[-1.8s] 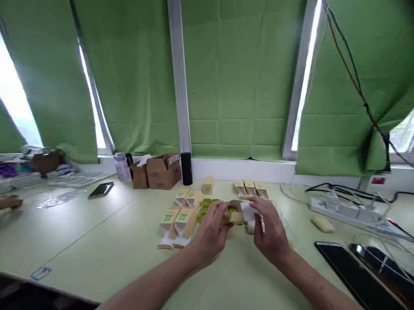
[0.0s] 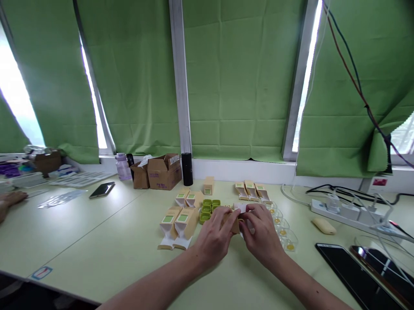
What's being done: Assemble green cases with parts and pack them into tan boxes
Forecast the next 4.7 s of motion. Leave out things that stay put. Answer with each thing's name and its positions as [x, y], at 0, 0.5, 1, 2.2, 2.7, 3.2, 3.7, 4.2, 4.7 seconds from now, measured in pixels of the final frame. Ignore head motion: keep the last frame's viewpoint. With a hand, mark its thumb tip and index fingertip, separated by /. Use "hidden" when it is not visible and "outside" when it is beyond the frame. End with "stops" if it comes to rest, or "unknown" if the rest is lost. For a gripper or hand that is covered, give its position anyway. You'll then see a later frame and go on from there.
tan cardboard box with green label: [232, 220] [229, 216] [226, 206] [221, 203] [229, 209] [239, 203] [238, 205] stops
green case cap: [236, 216] [239, 216] [248, 215] [235, 251] stops
clear plastic case base: hidden hidden [241, 220] [235, 262] stops
left hand: [229, 230]/[240, 209] [224, 222]/[235, 204] [217, 215]/[224, 194] [216, 200]/[219, 198] [220, 203]/[223, 200] [225, 212]/[226, 202] [231, 218]/[228, 206] [231, 218]/[228, 206] [231, 222]/[226, 206]
right hand: [243, 219]/[239, 220] [247, 214]/[246, 218] [253, 207]/[252, 213] [236, 239]/[235, 241] [234, 223]/[231, 214] [241, 213]/[237, 209] [239, 216]/[237, 210] [236, 217]/[236, 211] [236, 217]/[236, 212]

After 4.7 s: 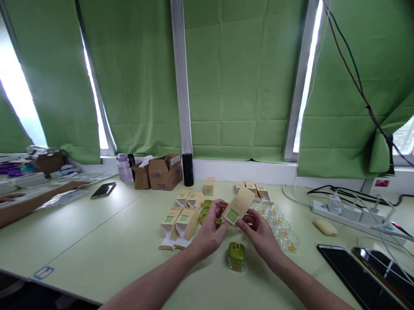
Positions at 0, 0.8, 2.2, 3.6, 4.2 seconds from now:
tan cardboard box with green label: [238, 207] [238, 206] [239, 205] [241, 212] [242, 214]
left hand: [232, 223]/[228, 207] [232, 219]/[228, 203] [221, 214]/[228, 205] [230, 219]/[231, 205] [227, 212]/[221, 222]
right hand: [237, 218]/[237, 212] [240, 216]/[238, 211] [242, 213]/[240, 215] stops

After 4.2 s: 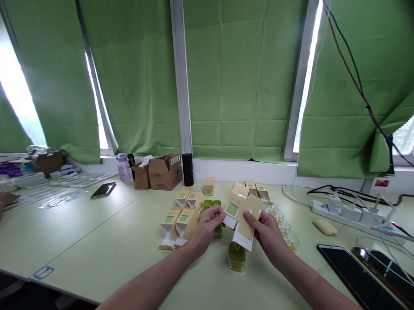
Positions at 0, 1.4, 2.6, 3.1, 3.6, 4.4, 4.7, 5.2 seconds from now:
tan cardboard box with green label: [243, 214] [237, 214] hidden [231, 189] stops
green case cap: [237, 252] [237, 252] [237, 252] [237, 252] [237, 252] [237, 252] [237, 251] [232, 213]
clear plastic case base: [237, 264] [237, 264] [237, 264] [237, 264] [237, 264] [237, 264] [238, 264] [238, 217]
left hand: [228, 212]/[222, 222] [215, 209]/[223, 213] unknown
right hand: [245, 211]/[240, 211] [241, 224]/[241, 214] [243, 215]/[241, 218] [241, 216]/[240, 219] [242, 216]/[240, 218] [245, 213]/[244, 216] [243, 216]/[243, 219] [241, 220]/[236, 216]

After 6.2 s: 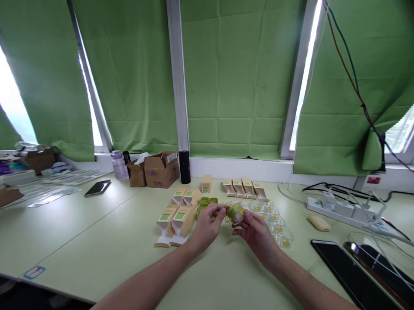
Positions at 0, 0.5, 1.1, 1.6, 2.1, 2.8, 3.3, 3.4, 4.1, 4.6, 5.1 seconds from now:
green case cap: [234, 211] [229, 213] [231, 214] [233, 217] [226, 210] [213, 201] [214, 201] [214, 202] [216, 203] [220, 211] [224, 214]
clear plastic case base: [238, 218] [235, 218] [238, 219] [239, 221] [238, 218] [240, 210] [260, 217] [261, 225] [266, 239] hidden hidden
white rounded insert: hidden hidden hidden hidden hidden [219, 202] [220, 202] [219, 203] [221, 204] [224, 210] [231, 214]
left hand: [227, 208]/[229, 211] [227, 207]/[228, 210] [223, 209]/[223, 214] [224, 214]/[227, 219] [220, 206]/[220, 210] [211, 197]/[209, 201] [214, 198]/[210, 202] [214, 198]/[210, 202] [216, 201]/[211, 204] [219, 210]/[216, 211] [223, 206]/[222, 215]
right hand: [245, 211]/[238, 214] [235, 217]/[239, 205] [233, 223]/[239, 202] [233, 227]/[237, 206] [237, 226]/[239, 204] [244, 217]/[243, 216] [274, 228]/[268, 232] [276, 233]/[270, 236] [272, 234]/[266, 229] [238, 214]/[228, 203] [231, 219]/[226, 209]

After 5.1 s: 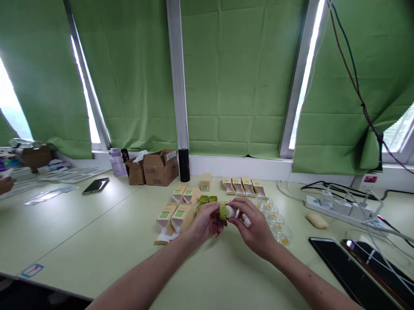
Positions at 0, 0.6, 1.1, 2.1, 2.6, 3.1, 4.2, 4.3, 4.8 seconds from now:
green case cap: [224, 212] [236, 207] [229, 209] stops
white rounded insert: [231, 212] [243, 208] [235, 214] stops
left hand: [223, 204]/[222, 213] [225, 201]/[220, 203] [234, 216]/[232, 204] [233, 218]/[236, 207] stops
right hand: [232, 216]/[227, 207] [241, 206]/[238, 206] [237, 218]/[233, 207] [237, 218]/[231, 208] [236, 217]/[230, 207] [239, 217]/[229, 207] [240, 216]/[236, 206] [239, 216]/[235, 206] [238, 217]/[231, 207]

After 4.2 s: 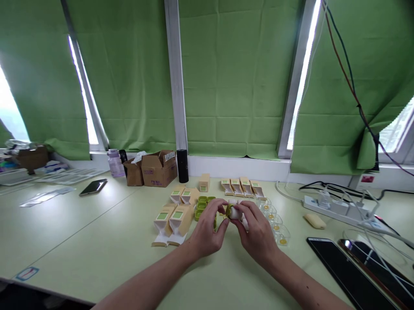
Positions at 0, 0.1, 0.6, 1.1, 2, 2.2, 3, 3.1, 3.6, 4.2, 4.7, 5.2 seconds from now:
green case cap: [228, 210] [228, 210] [227, 211] [228, 211] [228, 213] [228, 212] [221, 201] stops
white rounded insert: [235, 213] [234, 213] [233, 215] [233, 215] [234, 213] [236, 211] [243, 202] [243, 202] [241, 206] [235, 214] [234, 221] [235, 222]
left hand: [227, 220]/[229, 206] [226, 217]/[229, 205] [227, 218]/[231, 206] [227, 218]/[232, 206] [229, 222]/[231, 207] [229, 220]/[230, 206] [220, 206]/[217, 194] stops
right hand: [237, 216]/[233, 207] [237, 216]/[232, 207] [235, 218]/[228, 208] [236, 218]/[226, 208] [236, 217]/[232, 207] [237, 216]/[234, 207] [250, 200]/[242, 198] [249, 200]/[242, 197] [238, 212]/[241, 195] [240, 218]/[231, 211] [239, 226]/[233, 221] [240, 226]/[234, 218]

